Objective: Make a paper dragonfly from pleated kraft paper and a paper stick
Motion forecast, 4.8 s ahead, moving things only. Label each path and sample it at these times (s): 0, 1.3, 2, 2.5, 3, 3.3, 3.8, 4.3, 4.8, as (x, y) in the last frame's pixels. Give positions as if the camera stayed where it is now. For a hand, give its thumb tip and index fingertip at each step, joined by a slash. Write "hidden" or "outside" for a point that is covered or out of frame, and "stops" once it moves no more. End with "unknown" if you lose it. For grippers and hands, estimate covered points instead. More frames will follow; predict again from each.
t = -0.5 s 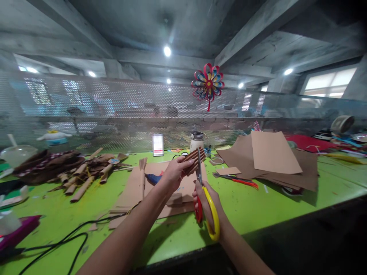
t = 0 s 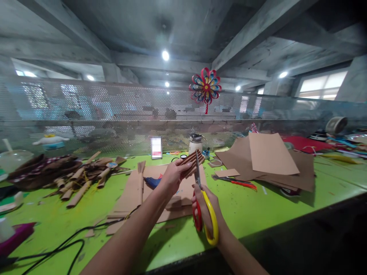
pleated kraft paper piece: (193, 162) (196, 164) (197, 165) (196, 166) (197, 166) (198, 166) (193, 167) (195, 169) (194, 170)
left hand: (195, 165)/(194, 161) (199, 168)/(198, 163) (200, 170)/(200, 163) (201, 170)/(202, 164) (200, 170)/(202, 166) (201, 171)/(199, 173) (197, 165)/(195, 168) (201, 166)/(201, 167) (201, 167)/(202, 167)
right hand: (195, 189)/(193, 192) (200, 188)/(195, 190) (203, 185)/(198, 193) (201, 186)/(198, 194) (201, 186)/(198, 193) (200, 186)/(198, 195) (195, 190)/(192, 193) (200, 189)/(196, 196) (200, 189)/(197, 196)

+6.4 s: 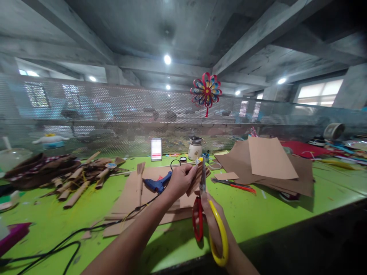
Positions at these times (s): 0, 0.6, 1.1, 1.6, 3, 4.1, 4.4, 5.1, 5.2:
scissors with red and yellow handles: (206, 205) (208, 206) (210, 208) (214, 212) (242, 220) (238, 218) (240, 215) (237, 215) (233, 218)
pleated kraft paper piece: (195, 178) (195, 179) (194, 180) (195, 181) (218, 205) (219, 204) (223, 204) (218, 204) (218, 203)
left hand: (197, 168)/(193, 179) (198, 169)/(192, 179) (197, 168)/(190, 179) (200, 169)/(195, 180) (224, 191)/(218, 204) (222, 193)/(218, 205) (223, 194)/(219, 205) (215, 190)/(212, 202) (214, 191)/(213, 202)
right hand: (202, 195)/(196, 196) (206, 194)/(198, 198) (207, 196)/(200, 201) (210, 201)/(204, 207) (225, 216)/(225, 205) (229, 208)/(227, 206) (226, 211)/(227, 201) (223, 212)/(226, 200) (220, 213)/(223, 201)

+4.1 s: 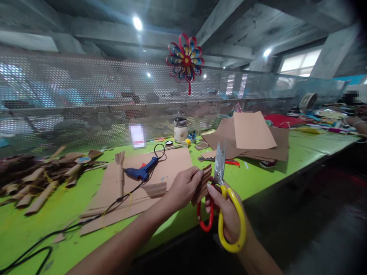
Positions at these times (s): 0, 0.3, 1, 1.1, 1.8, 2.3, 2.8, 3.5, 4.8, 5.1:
scissors with red and yellow handles: (220, 194) (222, 191) (219, 192) (216, 194) (218, 224) (223, 243) (224, 271) (215, 269) (215, 274) outside
pleated kraft paper piece: (202, 184) (205, 183) (201, 184) (200, 183) (199, 176) (213, 190) (210, 209) (200, 218) (197, 223) (202, 224)
left hand: (204, 173)/(201, 185) (205, 173)/(201, 185) (198, 171)/(195, 183) (197, 171)/(196, 183) (197, 166)/(195, 173) (208, 178)/(206, 183) (204, 197)/(201, 201) (192, 206)/(191, 210) (189, 206)/(190, 212) (192, 210)/(193, 213)
right hand: (210, 187)/(210, 184) (208, 190)/(209, 179) (205, 191)/(208, 179) (202, 192)/(206, 179) (214, 221)/(207, 210) (215, 244)/(207, 220) outside/(205, 250) outside/(201, 259) outside/(199, 260) outside/(197, 259)

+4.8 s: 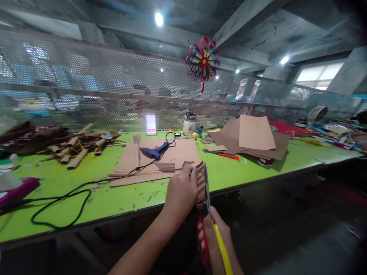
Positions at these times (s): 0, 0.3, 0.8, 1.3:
pleated kraft paper piece: (200, 183) (203, 185) (207, 190) (205, 192)
left hand: (195, 171)/(195, 177) (197, 175)/(197, 179) (202, 179)/(202, 184) (200, 180)/(201, 187)
right hand: (205, 215)/(197, 211) (208, 212)/(197, 206) (212, 208)/(202, 203) (209, 212)/(201, 213)

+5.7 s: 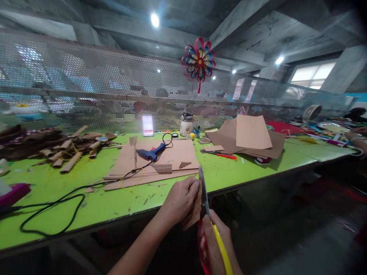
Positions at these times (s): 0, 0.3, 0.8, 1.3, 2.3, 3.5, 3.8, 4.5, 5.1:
scissors with red and yellow handles: hidden (209, 216) (221, 158) (213, 153) stops
pleated kraft paper piece: (194, 206) (194, 204) (166, 170) (171, 161) (172, 163) (174, 162) stops
left hand: (199, 181)/(196, 194) (196, 181)/(193, 192) (174, 162)/(176, 163) (174, 156)/(177, 155) (172, 153)/(171, 162) (172, 157)/(172, 162) (175, 156)/(177, 158) (172, 161)/(173, 164) (173, 163)/(173, 164)

